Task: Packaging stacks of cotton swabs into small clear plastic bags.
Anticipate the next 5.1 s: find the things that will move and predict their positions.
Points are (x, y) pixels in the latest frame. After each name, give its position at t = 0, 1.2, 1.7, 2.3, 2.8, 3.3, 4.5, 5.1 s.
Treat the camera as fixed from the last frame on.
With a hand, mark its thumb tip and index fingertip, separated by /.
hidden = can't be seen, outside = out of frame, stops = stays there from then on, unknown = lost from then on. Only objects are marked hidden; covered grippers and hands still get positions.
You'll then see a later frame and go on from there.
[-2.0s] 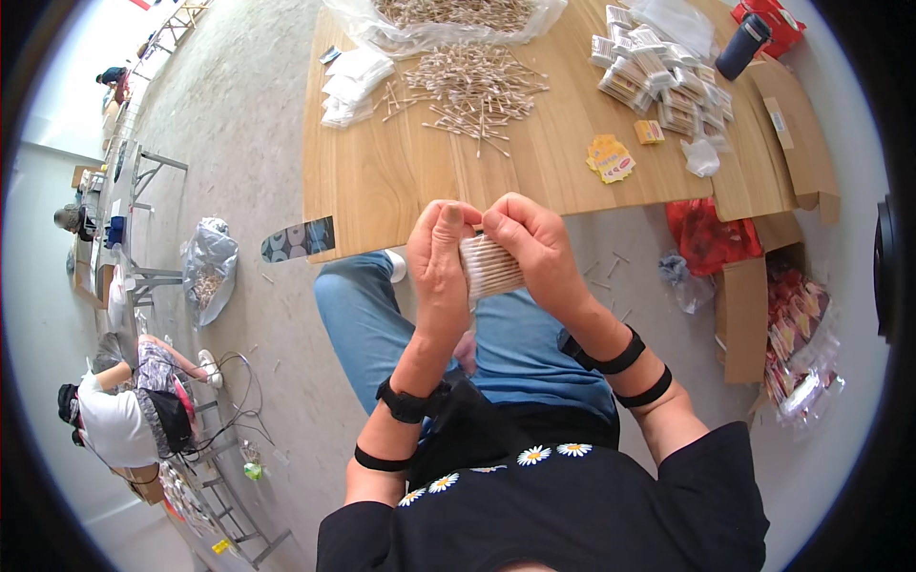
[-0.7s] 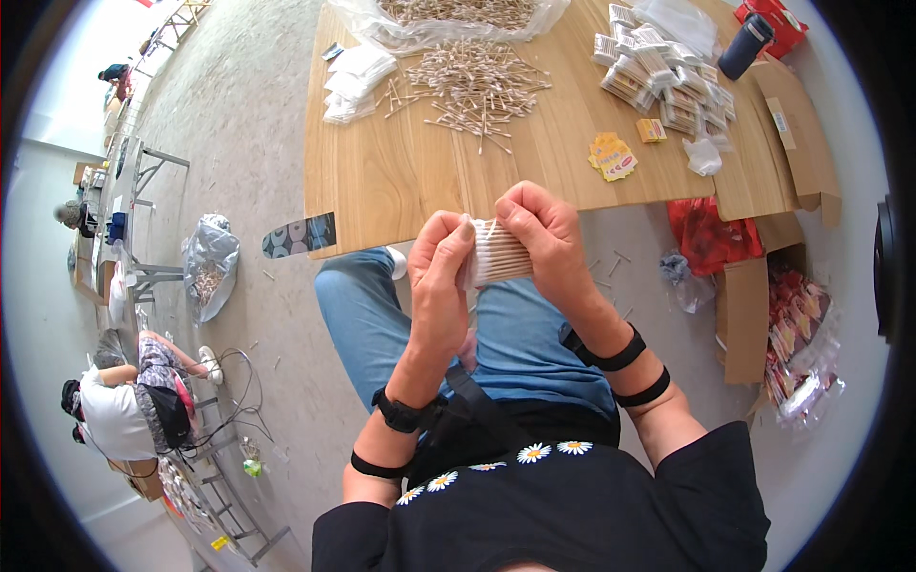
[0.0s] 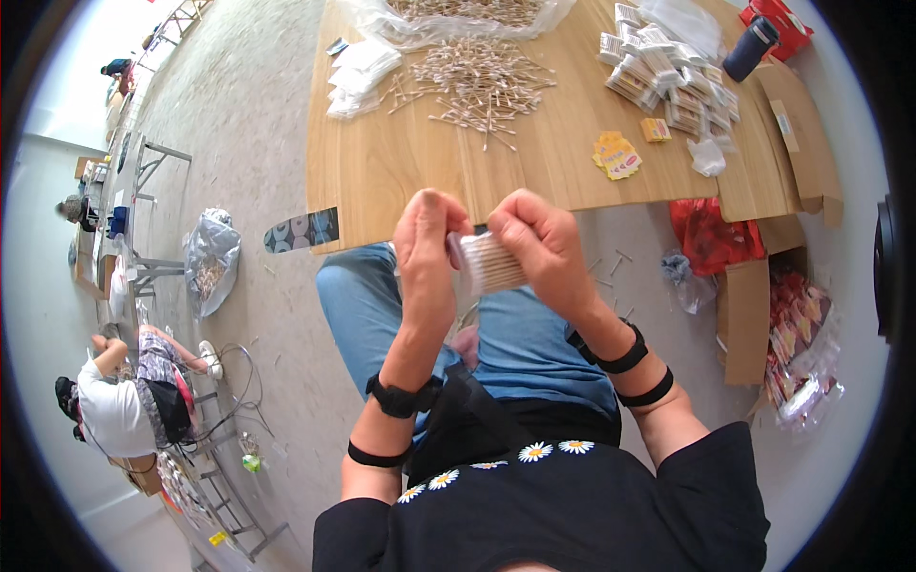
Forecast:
clear bag of cotton swabs with yellow label: (490, 263) (502, 249) (498, 249) (517, 222) (506, 235) (675, 125) (669, 58) hidden
left hand: (430, 194)/(457, 220) (503, 266)/(500, 233) (500, 256)/(497, 238) (483, 247)/(497, 226) (466, 235)/(474, 232) (430, 256)/(432, 255) (453, 262)/(453, 262) (480, 272)/(481, 272)
right hand: (503, 214)/(503, 228) (498, 223)/(485, 219) (505, 230)/(508, 215) (546, 183)/(536, 193) (538, 196)/(536, 208) (698, 119)/(691, 130) (670, 64)/(690, 59) (627, 53)/(627, 47)

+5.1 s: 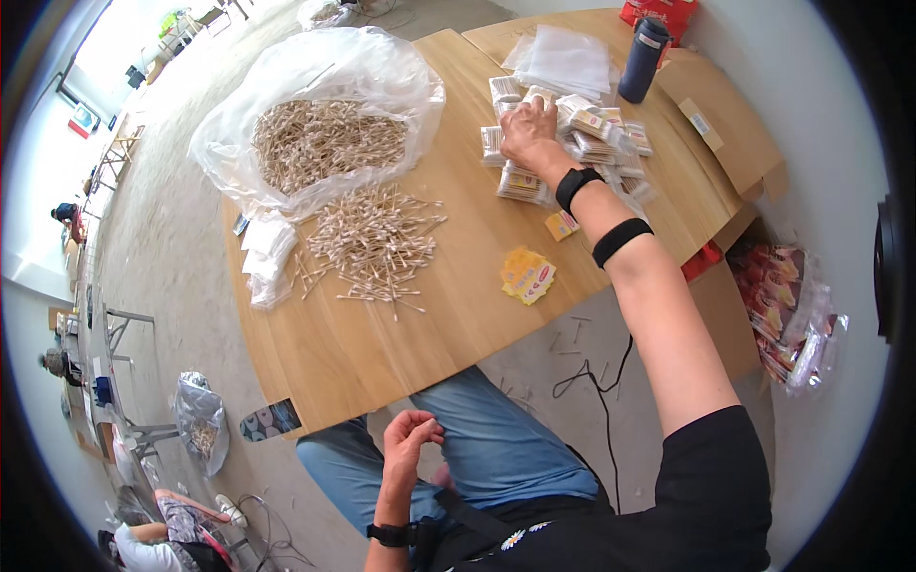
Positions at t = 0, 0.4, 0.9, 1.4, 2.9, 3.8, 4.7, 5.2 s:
left hand: (431, 421)/(433, 418) (429, 422)/(430, 419) (429, 420)/(430, 419) (428, 420)/(429, 420) (427, 420)/(426, 421) (428, 420)/(426, 421) (365, 409)/(365, 408) (280, 330)/(260, 315)
right hand: (511, 136)/(511, 126) (508, 145)/(503, 141) (492, 152)/(493, 151) (523, 158)/(534, 139) (526, 186)/(540, 146) (578, 132)/(591, 114) (491, 231)/(492, 211) (425, 360)/(434, 345)

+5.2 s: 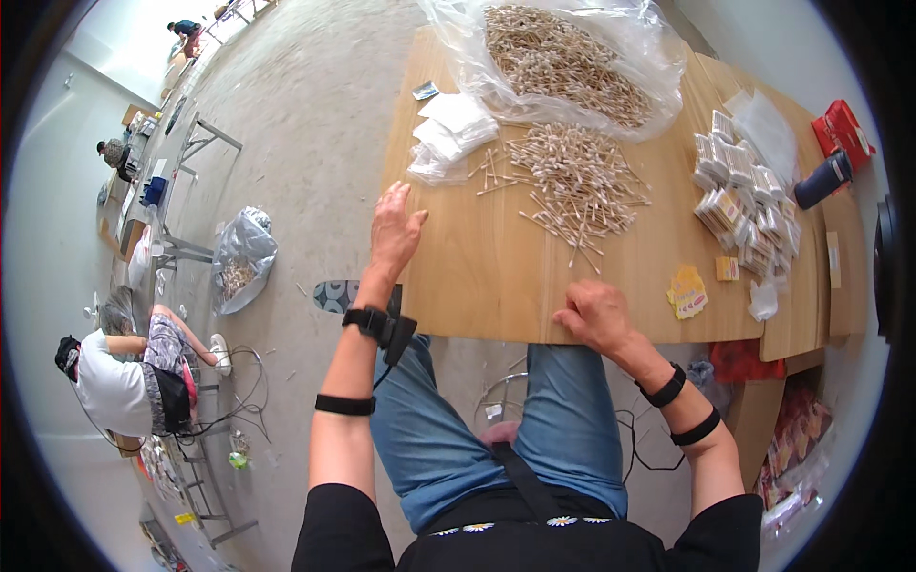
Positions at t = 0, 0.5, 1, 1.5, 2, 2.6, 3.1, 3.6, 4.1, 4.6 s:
small empty clear plastic bag: hidden hidden (437, 123) (452, 285) (396, 371) (350, 349) (304, 324) (312, 320) (319, 332) (338, 351)
left hand: (421, 213)/(407, 188) (447, 126)/(430, 107) (447, 136)/(444, 128) (440, 301)/(440, 290) (385, 387)/(396, 358) (368, 359)/(370, 362) (313, 314)/(314, 322) (322, 314)/(324, 321) (335, 328)/(335, 337) (358, 355)/(356, 358)
right hand: (559, 317)/(575, 309) (561, 327)/(577, 320) (561, 325)/(578, 320) (482, 306)/(492, 313) (410, 356)/(414, 354) (427, 314)/(437, 304) (399, 339)/(387, 282) unknown

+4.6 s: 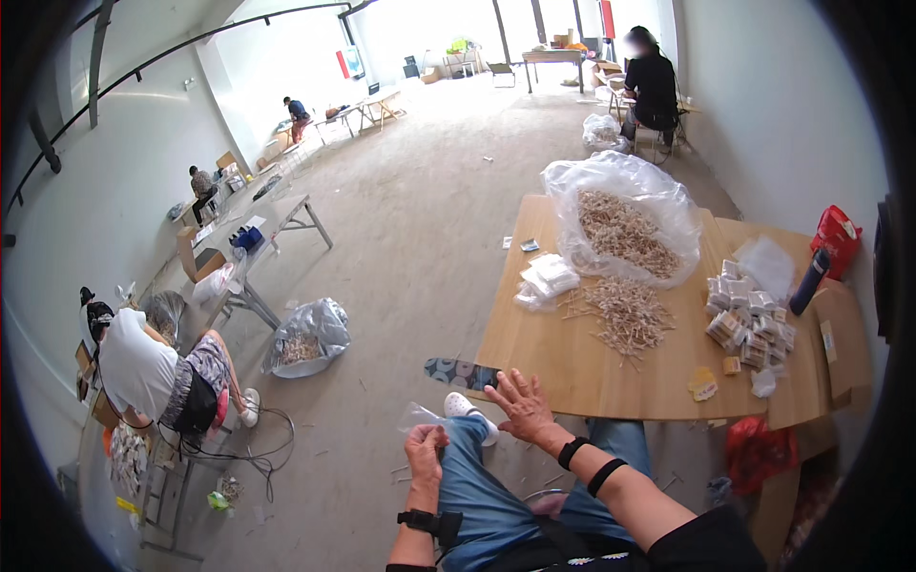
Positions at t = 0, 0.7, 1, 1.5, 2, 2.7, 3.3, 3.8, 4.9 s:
small empty clear plastic bag: (421, 419) (426, 419) (425, 419) (424, 419) (424, 418) (424, 414) (437, 426) (438, 430) (404, 406)
left hand: (438, 426)/(434, 429) (438, 426)/(434, 429) (438, 424)/(434, 429) (439, 424)/(434, 430) (436, 423)/(434, 431) (443, 424)/(441, 426) (449, 428)/(444, 424) (448, 428)/(445, 428) (415, 411)/(413, 412)

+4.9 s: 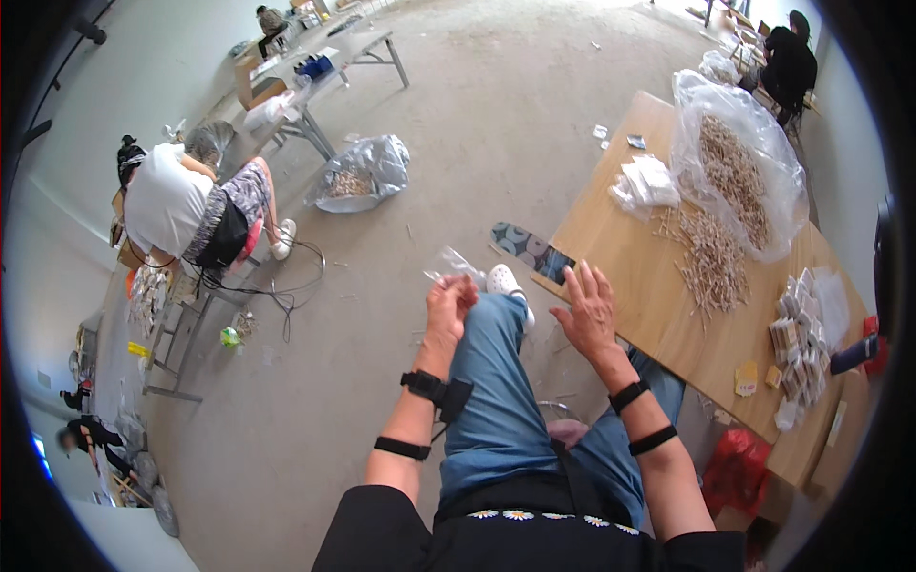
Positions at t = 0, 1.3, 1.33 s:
small empty clear plastic bag: (454, 267) (476, 228) (477, 228)
left hand: (465, 278)/(462, 277) (493, 231)/(484, 230) (495, 233)/(485, 231)

